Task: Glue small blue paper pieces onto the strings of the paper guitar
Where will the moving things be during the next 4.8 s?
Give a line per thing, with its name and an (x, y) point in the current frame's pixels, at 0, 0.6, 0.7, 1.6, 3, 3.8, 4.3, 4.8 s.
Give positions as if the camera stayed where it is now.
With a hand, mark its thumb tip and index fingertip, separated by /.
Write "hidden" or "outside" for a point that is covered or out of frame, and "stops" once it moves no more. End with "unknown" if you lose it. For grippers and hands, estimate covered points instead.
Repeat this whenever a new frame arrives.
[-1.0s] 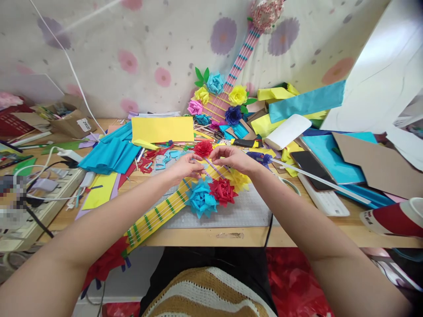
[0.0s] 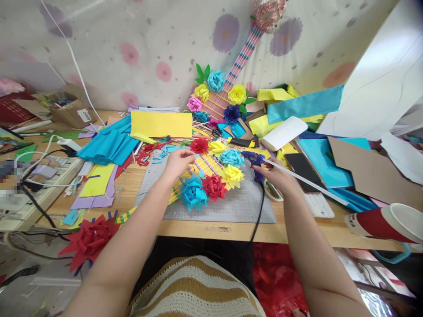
dark blue hot glue gun: (244, 147) (237, 136) (222, 144) (218, 145) (219, 145) (231, 139) (254, 151) (251, 151)
left hand: (196, 157)/(195, 156) (193, 156)/(193, 157) (193, 157)/(192, 157) (192, 157)/(191, 158) (193, 156)/(192, 156) (193, 156)/(192, 157) (187, 156)/(188, 155) (190, 159)/(182, 147)

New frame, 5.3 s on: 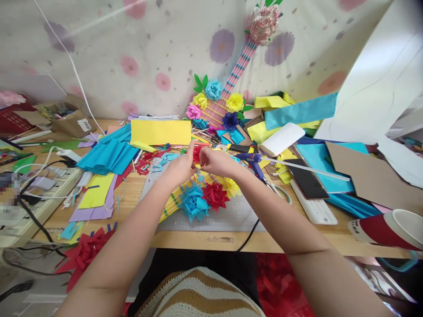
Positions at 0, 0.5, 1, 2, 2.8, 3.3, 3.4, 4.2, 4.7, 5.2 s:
small blue paper piece: (197, 166) (195, 165) (204, 158) (200, 158) (192, 158) (187, 159) (187, 160) (186, 162) hidden hidden
left hand: (194, 171)/(195, 145) (188, 166)/(193, 142) (188, 152)/(191, 150) (188, 164)/(187, 160) (184, 162)/(185, 163) (183, 162)/(183, 163) (182, 162)/(183, 163) (183, 162)/(184, 163) (179, 160)/(184, 157) (167, 153)/(170, 147)
right hand: (203, 168)/(201, 163) (200, 166)/(198, 160) (206, 159)/(209, 153) (203, 159)/(204, 154) (196, 158)/(195, 154) (192, 158)/(190, 155) (191, 159)/(189, 156) (189, 158)/(184, 155) (192, 160)/(183, 154) (197, 159)/(190, 152)

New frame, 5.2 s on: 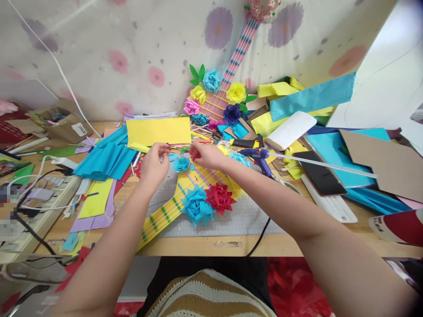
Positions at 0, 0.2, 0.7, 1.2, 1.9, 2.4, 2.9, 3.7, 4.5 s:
small blue paper piece: hidden hidden hidden (197, 167) (196, 169) (199, 169) (202, 169) (194, 170) (184, 171)
left hand: (165, 156)/(168, 148) (163, 163)/(162, 158) (179, 167)/(165, 162) (199, 169)/(187, 162) (195, 170)/(183, 164) unknown
right hand: (198, 159)/(190, 153) (195, 163)/(190, 156) (195, 165)/(196, 153) (196, 164)/(204, 159) (200, 166)/(204, 159) (208, 163)/(211, 161) (202, 164)/(203, 163) (203, 156)/(195, 154) (252, 161)/(258, 161)

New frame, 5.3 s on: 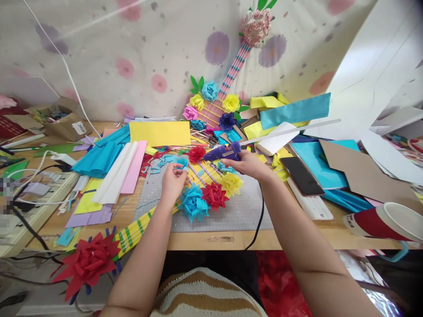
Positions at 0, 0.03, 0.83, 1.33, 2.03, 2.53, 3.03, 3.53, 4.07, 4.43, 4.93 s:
dark blue hot glue gun: (225, 153) (221, 154) (213, 160) (212, 158) (242, 140) (259, 145) (246, 154) stops
small blue paper piece: (186, 170) (187, 169) (189, 171) (189, 171) (189, 170) (182, 170) (184, 170) (186, 165) (182, 167) (194, 161) hidden
left hand: (187, 171)/(182, 167) (187, 171)/(182, 167) (190, 172)/(183, 167) (191, 173)/(184, 167) (190, 170)/(181, 168) (183, 169)/(175, 168) (185, 171)/(178, 166) (184, 167)/(177, 160) (184, 167)/(175, 159) (166, 168)/(160, 165) (166, 170)/(163, 166)
right hand: (221, 161)/(225, 164) (217, 163)/(222, 164) (210, 168)/(215, 166) (208, 166)/(215, 166) (237, 146)/(235, 156) (252, 149)/(254, 153) (242, 160)/(248, 161) (224, 168)/(228, 171) (182, 164)/(182, 165) (195, 161)/(197, 162) (195, 168)/(195, 170)

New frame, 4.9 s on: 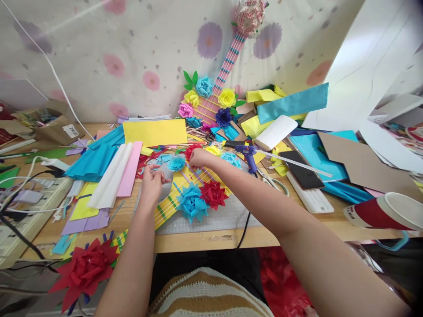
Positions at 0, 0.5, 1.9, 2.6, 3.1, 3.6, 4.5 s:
small blue paper piece: hidden hidden hidden hidden (188, 168) (175, 171) (182, 171)
left hand: (162, 170)/(159, 166) (167, 172)/(157, 169) (164, 168)/(153, 165) (174, 172)/(170, 170) (187, 172)/(177, 165) (175, 171)/(164, 165) (181, 172)/(169, 164)
right hand: (192, 167)/(192, 169) (190, 167)/(189, 168) (186, 165)/(184, 155) (200, 172)/(199, 169) (189, 171)/(191, 164) (199, 169)/(198, 165) (188, 169)/(184, 164)

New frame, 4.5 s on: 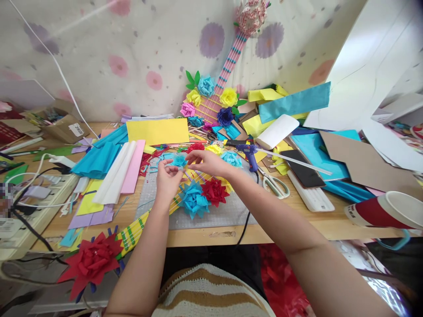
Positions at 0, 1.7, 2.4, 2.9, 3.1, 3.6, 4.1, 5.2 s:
dark blue hot glue gun: (247, 149) (248, 150) (210, 152) (207, 153) (206, 152) (205, 150) (207, 153) (251, 150)
small blue paper piece: (184, 168) (183, 167) (186, 167) (185, 167) (186, 167) (185, 167) (185, 168) (163, 141)
left hand: (184, 169)/(172, 161) (184, 167)/(180, 167) (186, 168)/(179, 165) (186, 167)/(178, 164) (186, 167)/(178, 165) (185, 167)/(178, 164) (186, 167)/(177, 164) (162, 142)/(155, 135)
right hand: (190, 167)/(186, 161) (242, 158)/(248, 158) (208, 160)/(217, 162) (205, 161)/(218, 163) (203, 160)/(216, 162) (202, 160)/(213, 159) (204, 161)/(216, 162) (245, 156)/(249, 159)

